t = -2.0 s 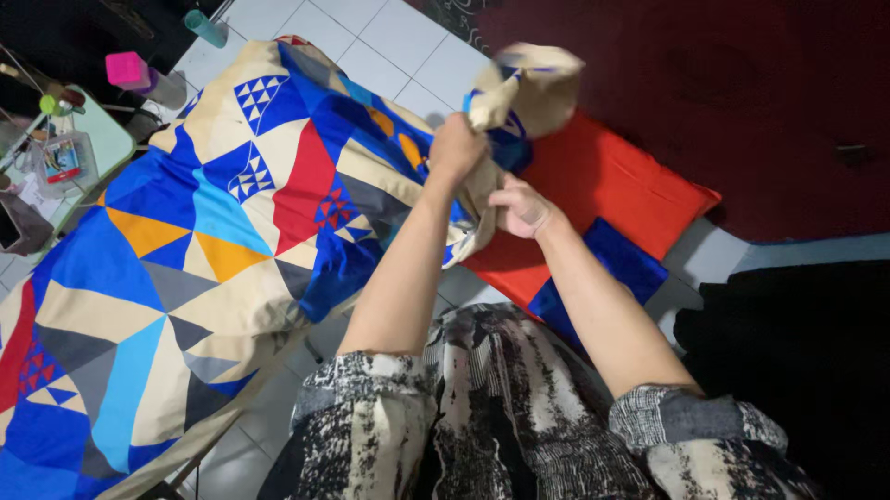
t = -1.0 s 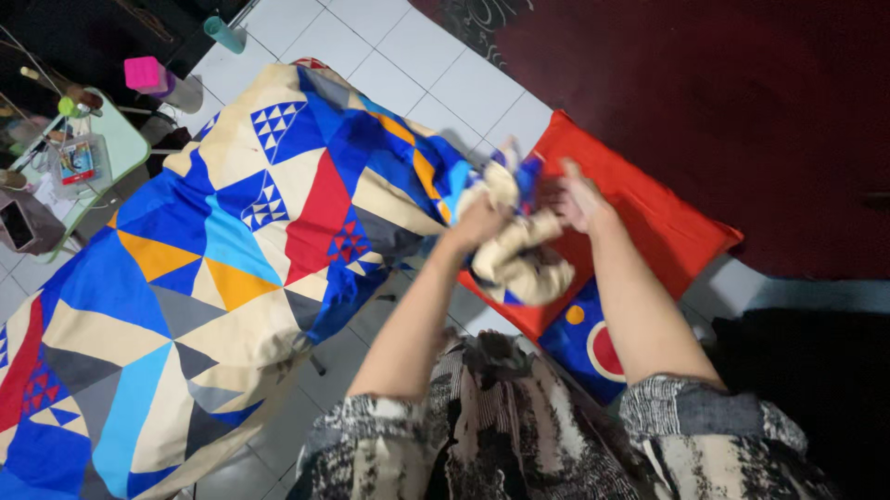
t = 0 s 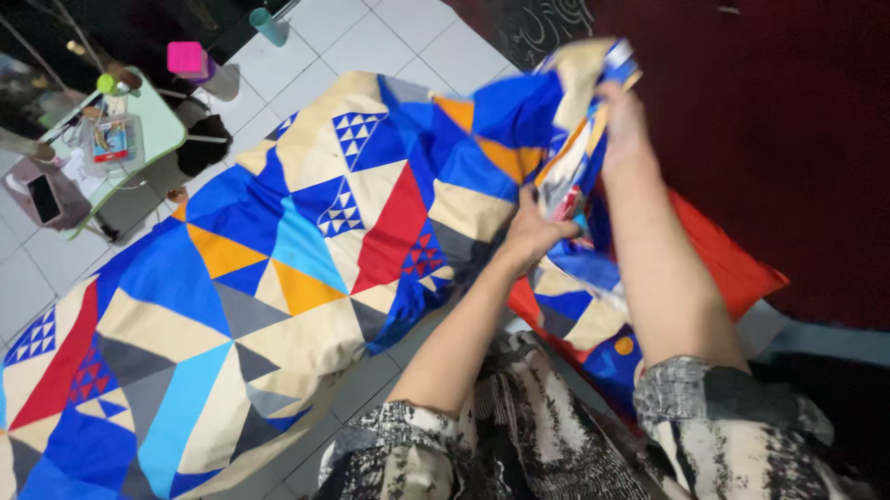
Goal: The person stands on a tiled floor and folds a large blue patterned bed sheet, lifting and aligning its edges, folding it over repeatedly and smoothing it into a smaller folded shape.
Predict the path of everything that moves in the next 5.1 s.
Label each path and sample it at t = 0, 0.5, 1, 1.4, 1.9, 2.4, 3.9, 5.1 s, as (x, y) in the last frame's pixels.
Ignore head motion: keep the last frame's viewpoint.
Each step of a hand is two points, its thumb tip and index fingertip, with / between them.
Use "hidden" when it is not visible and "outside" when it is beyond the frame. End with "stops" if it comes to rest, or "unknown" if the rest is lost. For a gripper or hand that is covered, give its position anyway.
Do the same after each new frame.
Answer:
blue patterned bed sheet: (306, 264) (280, 316) (227, 340) (251, 308) (221, 295) (228, 297) (306, 259) (244, 283)
left hand: (579, 226)/(561, 192) (427, 236)/(444, 209) (271, 305)/(282, 294) (264, 306)/(197, 292) (408, 229)/(400, 194) (413, 243)/(418, 214) (271, 107)/(257, 88) (183, 227)/(160, 228)
right hand: (588, 91)/(575, 81) (420, 39)/(419, 30) (174, 142)/(181, 136) (298, 202)/(289, 195) (485, 207)/(479, 180) (454, 240)/(452, 236) (405, 46)/(400, 30) (304, 181)/(288, 173)

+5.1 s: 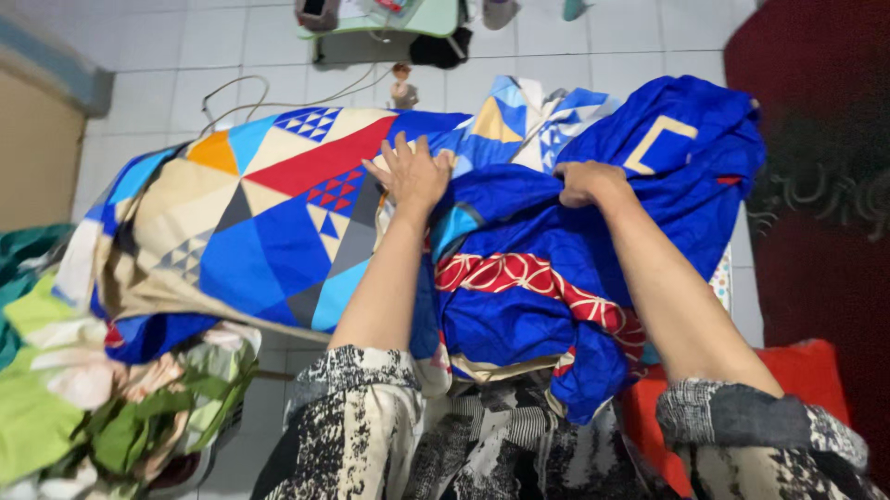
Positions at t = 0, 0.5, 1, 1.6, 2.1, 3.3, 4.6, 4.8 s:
blue patterned bed sheet: (445, 236) (441, 252) (414, 237) (407, 230) (410, 229) (428, 206) (444, 208) (443, 205)
left hand: (445, 158)/(422, 141) (493, 170)/(495, 153) (413, 101)/(400, 90) (519, 201)/(514, 192) (404, 196)/(385, 200) (541, 265)/(530, 209) (607, 272)/(599, 246) (572, 269)/(574, 240)
right hand: (567, 193)/(552, 171) (547, 110)/(539, 122) (547, 93)/(543, 89) (619, 84)/(630, 68) (453, 129)/(450, 99) (613, 210)/(604, 205) (686, 241)/(713, 205) (654, 238)/(676, 197)

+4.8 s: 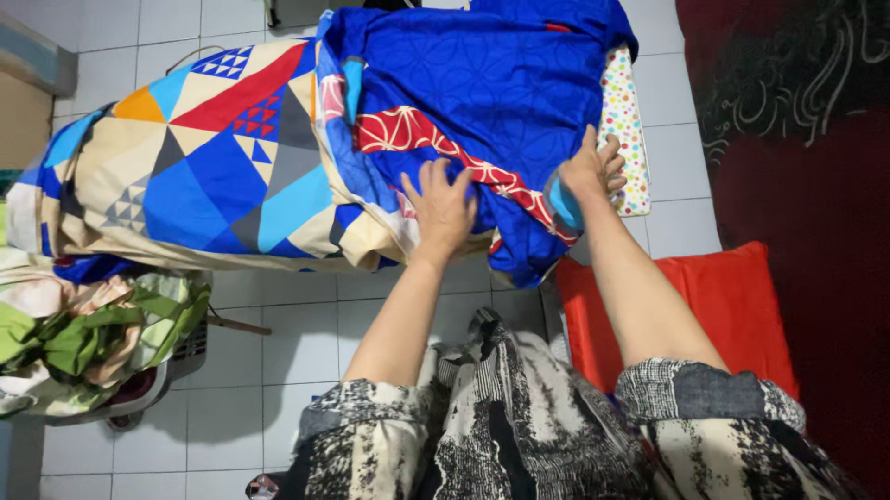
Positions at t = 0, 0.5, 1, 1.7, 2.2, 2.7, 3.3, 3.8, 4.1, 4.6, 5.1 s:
blue patterned bed sheet: (348, 146) (330, 147) (295, 172) (296, 190) (326, 194) (321, 175) (358, 116) (382, 133) (391, 138) (390, 131) (393, 109)
left hand: (472, 198)/(469, 169) (336, 183)/(335, 196) (339, 193)/(378, 186) (314, 239)/(329, 234) (270, 260)/(283, 258) (200, 250)/(205, 231) (252, 177)/(241, 164) (334, 114)/(329, 100) (360, 92)/(347, 63) (377, 70)/(377, 45) (385, 89)/(401, 56)
right hand: (568, 169)/(587, 126) (404, 170)/(409, 180) (389, 149)/(382, 144) (312, 274)/(310, 265) (245, 264)/(248, 251) (229, 289)/(207, 274) (346, 146)/(338, 144) (403, 81)/(395, 75) (392, 75)/(380, 65) (390, 57)/(373, 49) outside

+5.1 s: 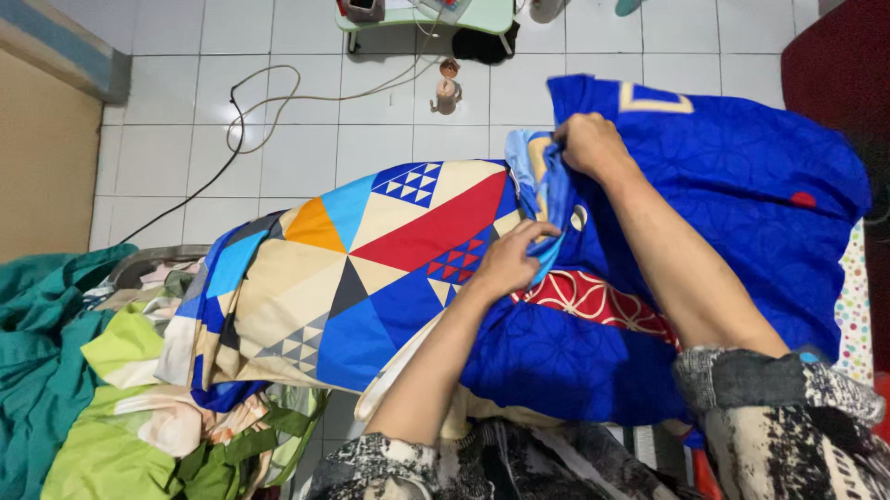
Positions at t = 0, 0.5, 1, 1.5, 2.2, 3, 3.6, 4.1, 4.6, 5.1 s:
blue patterned bed sheet: (528, 278) (527, 281) (519, 288) (506, 281) (525, 288) (515, 274) (533, 268) (525, 286) (520, 280) (544, 272)
left hand: (527, 263)/(555, 232) (518, 181)/(529, 186) (550, 197)/(535, 168) (532, 203)/(510, 159) (576, 226)/(544, 174) (507, 135)/(524, 137) (517, 56)/(553, 51) (518, 210)/(507, 201) (527, 89)/(549, 72) (542, 37)/(563, 11)
right hand: (571, 137)/(558, 127) (578, 178)/(591, 166) (551, 258)/(541, 256) (593, 152)/(606, 149) (618, 197)/(609, 205) (636, 247)/(636, 255) (732, 150)/(730, 149) (687, 197)/(683, 182) (709, 169)/(722, 163) (879, 76)/(863, 96)

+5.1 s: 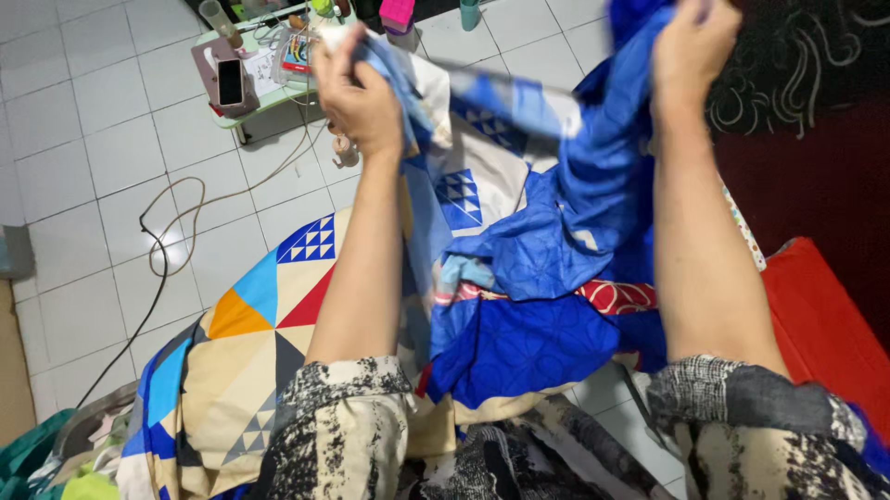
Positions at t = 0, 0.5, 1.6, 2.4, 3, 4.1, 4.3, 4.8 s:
blue patterned bed sheet: (466, 271) (469, 270) (485, 291) (465, 300) (460, 289) (470, 291) (469, 296) (459, 283)
left hand: (374, 70)/(381, 43) (449, 86)/(465, 104) (505, 146)/(496, 141) (423, 125)/(410, 105) (411, 157)/(413, 155) (380, 109)/(385, 102) (392, 98)/(384, 78) (368, 82)/(394, 82)
right hand: (656, 12)/(656, 31) (518, 76)/(520, 77) (656, 100)/(657, 99) (484, 145)/(483, 118) (480, 132)/(479, 129) (508, 86)/(507, 75) (480, 94)/(468, 65) (416, 128)/(415, 63)

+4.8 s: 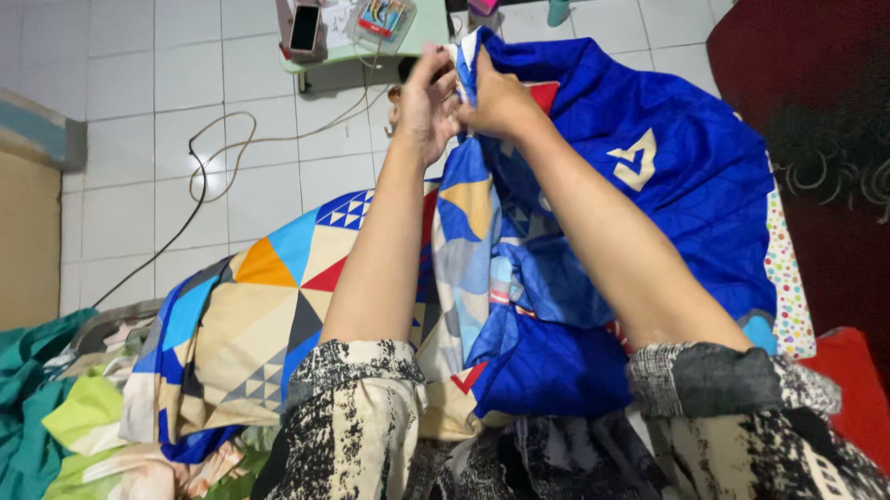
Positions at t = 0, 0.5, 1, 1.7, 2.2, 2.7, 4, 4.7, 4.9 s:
blue patterned bed sheet: (473, 271) (477, 261) (489, 258) (455, 267) (457, 255) (477, 234) (474, 233) (481, 232) (480, 222)
left hand: (433, 51)/(456, 58) (445, 95)/(439, 92) (406, 55)/(459, 61) (391, 169)/(395, 174) (471, 313)/(450, 279) (489, 334)/(487, 345) (430, 300)/(426, 294) (397, 308)/(394, 306) (401, 283)/(394, 274)
right hand: (466, 108)/(481, 44) (490, 116)/(474, 49) (436, 129)/(453, 88) (472, 186)/(479, 172) (481, 186)/(490, 163) (534, 174)/(544, 163) (462, 324)/(458, 284) (447, 315)/(433, 305) (458, 248)/(451, 248)

